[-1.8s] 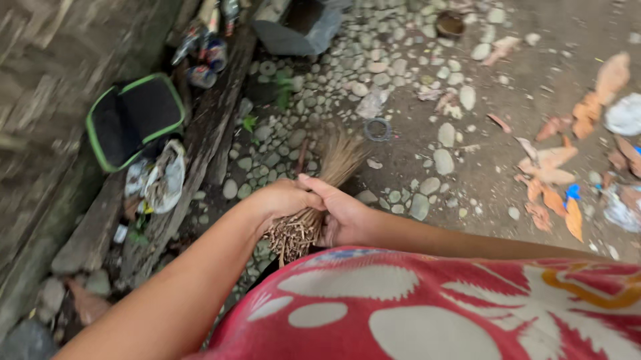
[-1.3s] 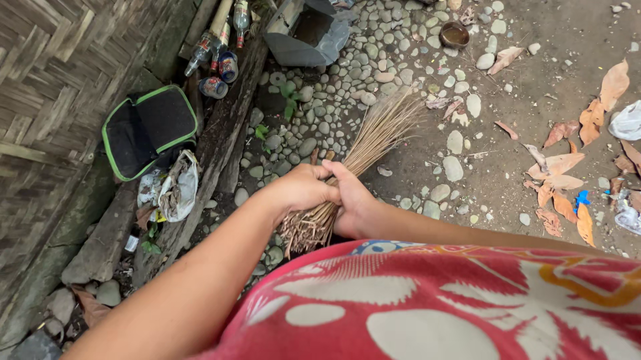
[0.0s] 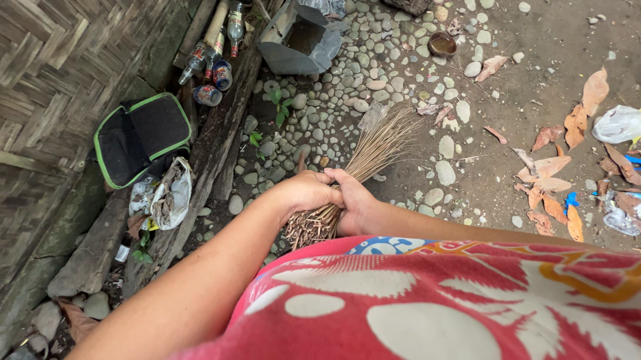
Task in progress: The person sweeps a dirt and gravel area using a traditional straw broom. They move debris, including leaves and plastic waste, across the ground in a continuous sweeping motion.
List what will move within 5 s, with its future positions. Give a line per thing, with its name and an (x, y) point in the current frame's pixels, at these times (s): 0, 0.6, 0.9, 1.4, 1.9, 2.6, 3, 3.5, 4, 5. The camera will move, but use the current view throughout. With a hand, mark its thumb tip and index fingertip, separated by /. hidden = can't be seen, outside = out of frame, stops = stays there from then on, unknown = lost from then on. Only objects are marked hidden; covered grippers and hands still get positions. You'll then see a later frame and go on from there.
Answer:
straw broom: (343, 182) (329, 178) (263, 190) (374, 155) (410, 209) (608, 212) outside outside (620, 159) outside
left hand: (344, 203)/(346, 190) (332, 200)/(334, 180) (267, 215)/(266, 198) (369, 176)/(372, 150) (417, 214)/(415, 223) (616, 215)/(612, 221) outside outside outside/(627, 165) outside
right hand: (324, 170)/(305, 190) (315, 171)/(297, 191) (307, 172)/(288, 209) (400, 149)/(372, 160) (404, 194)/(375, 211) (623, 209)/(593, 219) outside/(638, 201) outside (633, 158)/(613, 182) outside

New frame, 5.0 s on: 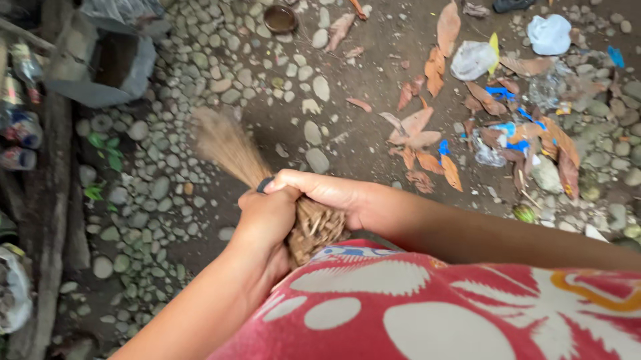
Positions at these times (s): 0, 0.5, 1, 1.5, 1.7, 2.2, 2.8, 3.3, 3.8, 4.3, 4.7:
straw broom: (268, 187) (379, 149) (335, 125) outside outside outside outside outside outside (424, 74) (436, 59)
small blue plastic scrap: (444, 147) (444, 147) (444, 147) (444, 147) (444, 147) (444, 147) (444, 147) (444, 147) (444, 147) (444, 147) (523, 16)
orange dry leaf: (452, 173) (452, 173) (452, 173) (452, 173) (452, 173) (452, 173) (452, 173) (452, 173) (452, 173) (478, 94) (500, 108)
broad tan dry leaf: (415, 122) (415, 122) (415, 122) (415, 122) (415, 122) (415, 122) (415, 122) (415, 122) (437, 37) outside outside
curled orange-brown leaf: (435, 71) (435, 71) (435, 71) (435, 71) (435, 71) (435, 71) (435, 71) (435, 71) (435, 71) (435, 71) outside
left hand: (294, 186)/(294, 191) (386, 166)/(371, 145) (357, 116)/(366, 121) outside outside outside (305, 1)/(304, 14) outside outside/(347, 8) (422, 70)/(424, 85) (438, 63)/(439, 71)
right hand: (272, 185)/(257, 210) (377, 159)/(358, 168) (338, 110)/(329, 123) outside outside outside outside outside outside (425, 56)/(399, 75) (443, 53)/(426, 77)

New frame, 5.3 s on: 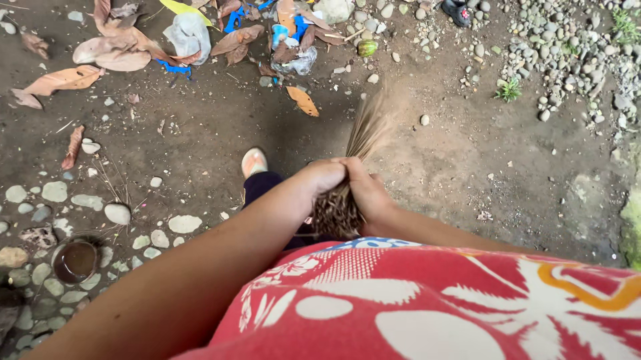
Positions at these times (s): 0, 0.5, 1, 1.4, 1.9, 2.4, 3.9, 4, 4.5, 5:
straw broom: (350, 168) (236, 54) (309, 24) outside outside outside outside outside outside outside
crumpled translucent white plastic bag: (188, 37) outside outside stops
yellow leaf: (186, 11) outside outside stops
small blue plastic scrap: (174, 67) outside (112, 91) stops
long pale orange dry leaf: (64, 80) outside (65, 80) stops
blue plastic strip: (233, 19) (233, 19) (233, 19) outside outside stops
crumpled clear plastic wrapper: (298, 61) (298, 61) (298, 61) outside outside outside outside stops
left hand: (350, 167)/(360, 170) (265, 62)/(226, 74) (317, 30)/(323, 33) outside (323, 7)/(330, 8) outside outside outside outside outside
right hand: (345, 161)/(330, 168) (253, 42)/(244, 64) (303, 4)/(290, 22) outside/(234, 8) outside/(301, 10) outside outside outside outside outside

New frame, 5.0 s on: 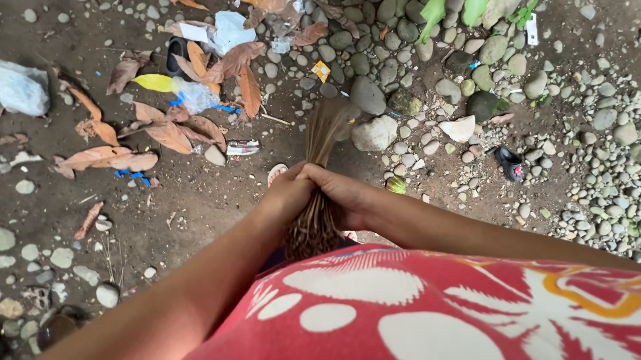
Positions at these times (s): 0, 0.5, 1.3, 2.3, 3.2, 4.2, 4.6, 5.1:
straw broom: (316, 172) (332, 213) (380, 247) (376, 181) (280, 33) outside outside outside
left hand: (315, 175)/(317, 163) (323, 200)/(334, 194) (383, 260)/(364, 229) (375, 175)/(382, 168) (279, 41)/(283, 30) outside outside outside
right hand: (295, 169)/(281, 192) (304, 208)/(294, 231) (384, 265)/(369, 270) (370, 172)/(355, 191) (272, 29)/(270, 54) outside/(345, 12) outside outside

